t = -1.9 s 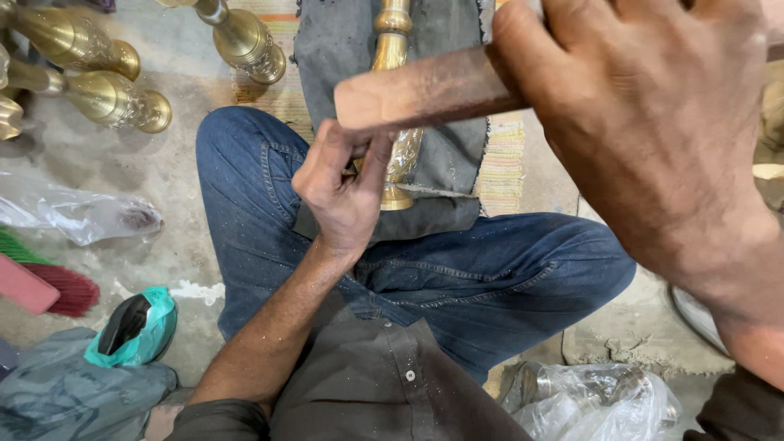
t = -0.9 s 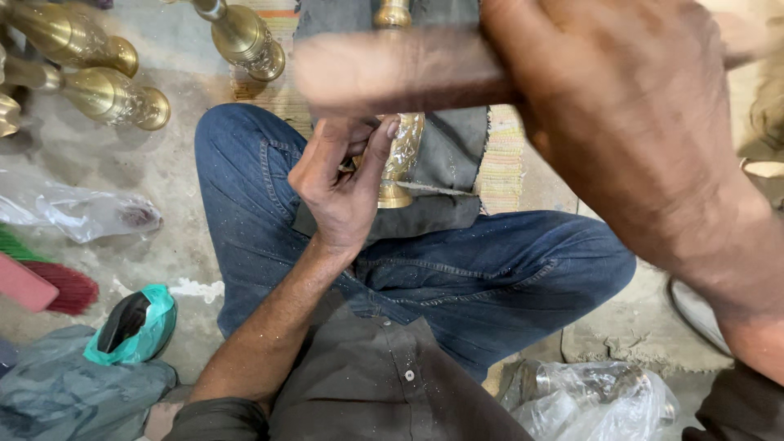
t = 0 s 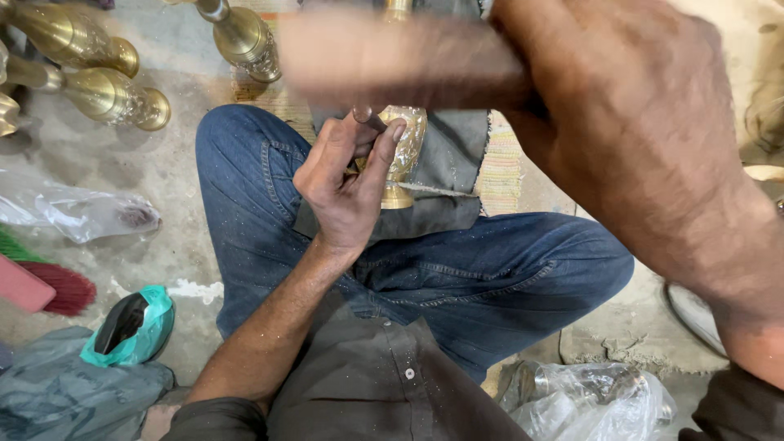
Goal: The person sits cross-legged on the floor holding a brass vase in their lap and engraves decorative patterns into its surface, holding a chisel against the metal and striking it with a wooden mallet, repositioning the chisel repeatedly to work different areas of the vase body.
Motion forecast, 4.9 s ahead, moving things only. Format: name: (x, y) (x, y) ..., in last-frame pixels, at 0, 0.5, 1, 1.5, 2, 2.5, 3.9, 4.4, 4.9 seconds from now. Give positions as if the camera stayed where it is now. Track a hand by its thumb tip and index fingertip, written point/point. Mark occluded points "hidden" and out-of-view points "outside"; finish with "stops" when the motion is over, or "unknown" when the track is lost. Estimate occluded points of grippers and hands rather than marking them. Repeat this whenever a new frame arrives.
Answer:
wooden mallet stick: (521, 61) (523, 50) (541, 72) (541, 70) (535, 60) (523, 58) outside (524, 29) (511, 5)
dark metal chisel: (371, 124) (369, 118) hidden hidden hidden (369, 119) (403, 70) (404, 75) (399, 78)
left hand: (393, 133)/(376, 117) (393, 128)/(376, 122) (392, 131)/(375, 114) (393, 130)/(377, 117) (392, 132)/(373, 115) (390, 134)/(378, 121) (415, 86)/(401, 42) (410, 99)/(403, 58) (409, 99)/(396, 51)
right hand: (536, 79)/(534, 48) (529, 75)/(536, 46) (531, 81)/(537, 40) (550, 77)/(548, 53) (570, 64)/(557, 49) (542, 78)/(539, 56) (517, 20)/outside (505, 37)/outside (500, 35)/(523, 3)

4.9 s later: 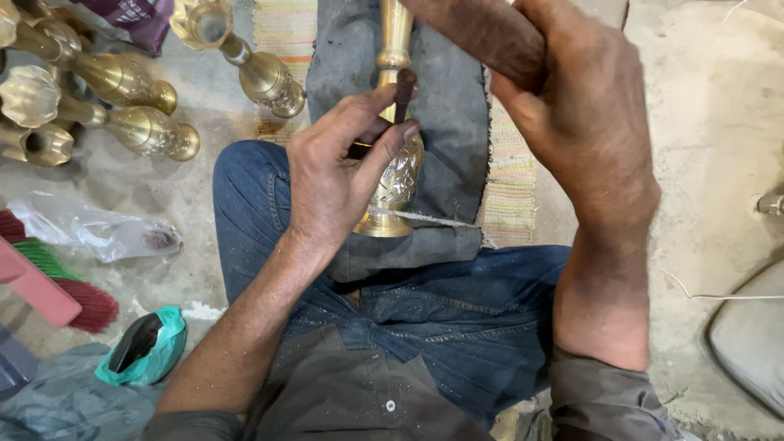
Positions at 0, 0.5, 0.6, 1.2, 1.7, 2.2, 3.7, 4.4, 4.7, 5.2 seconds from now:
wooden mallet stick: (505, 42) (496, 69) (482, 55) (491, 80) (457, 78) (449, 74) (451, 84) (448, 151) (435, 133) (444, 140)
dark metal chisel: (401, 111) (397, 117) (397, 119) (395, 130) (389, 134) (386, 144) (379, 144) (354, 61) (346, 75) (342, 82)
left hand: (410, 131)/(397, 86) (410, 137)/(399, 93) (407, 142)/(398, 116) (408, 149)/(395, 119) (404, 155)/(393, 128) (399, 163)/(389, 132) (395, 169)/(385, 134) (356, 50)/(356, 23) (354, 43)/(357, 19) (355, 76)/(361, 53)
right hand: (496, 70)/(515, 39) (493, 80)/(503, 45) (494, 81)/(503, 53) (485, 83)/(493, 42) (477, 99)/(477, 63) (464, 99)/(467, 48) (460, 107)/(466, 70) (417, 174)/(445, 142) (388, 171)/(451, 132) (390, 165)/(437, 124)

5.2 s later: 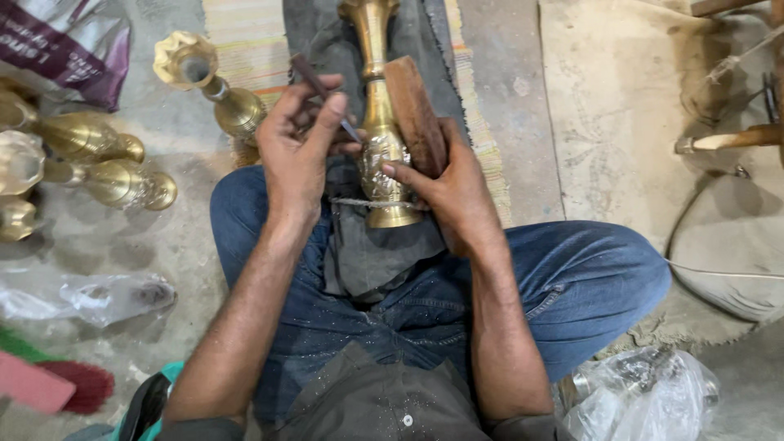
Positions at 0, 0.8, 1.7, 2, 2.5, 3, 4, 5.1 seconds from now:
wooden mallet stick: (424, 137) (439, 167) (550, 164) (512, 171) (527, 166) (511, 168) (554, 150) (511, 150)
dark metal chisel: (327, 99) (423, 149) (431, 152) (430, 153) (427, 154) (426, 155) (423, 155) (421, 151)
left hand: (340, 92)/(338, 72) (419, 170)/(428, 136) (431, 172)/(442, 140) (430, 175)/(441, 142) (424, 175)/(436, 141) (423, 174)/(435, 141) (414, 178)/(427, 142) (415, 175)/(430, 141)
right hand: (382, 167)/(413, 126) (405, 197)/(428, 140) (507, 171)/(535, 173) (516, 177)/(539, 165) (514, 173)/(540, 174) (513, 169)/(537, 163) (512, 171)/(534, 171) (523, 168)/(540, 146)

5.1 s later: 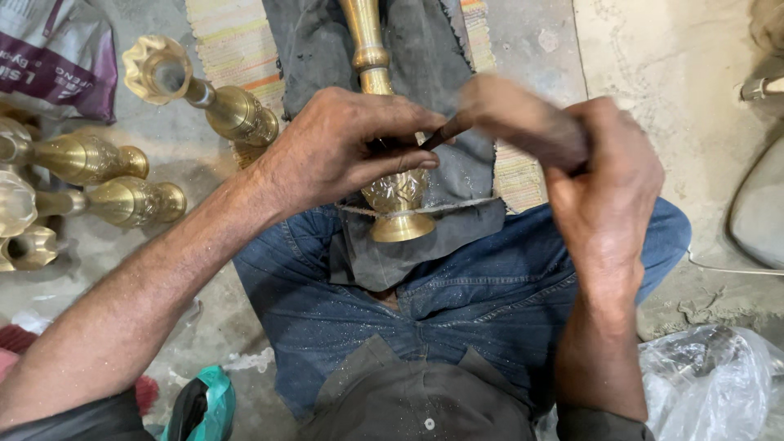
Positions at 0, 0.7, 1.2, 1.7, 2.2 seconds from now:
wooden mallet stick: (539, 129) (568, 121) (596, 113) (529, 129) (520, 132)
right hand: (555, 147)/(575, 121) (546, 127)/(578, 130) (544, 133)/(571, 126) (542, 128)/(570, 126) (531, 134)/(553, 131)

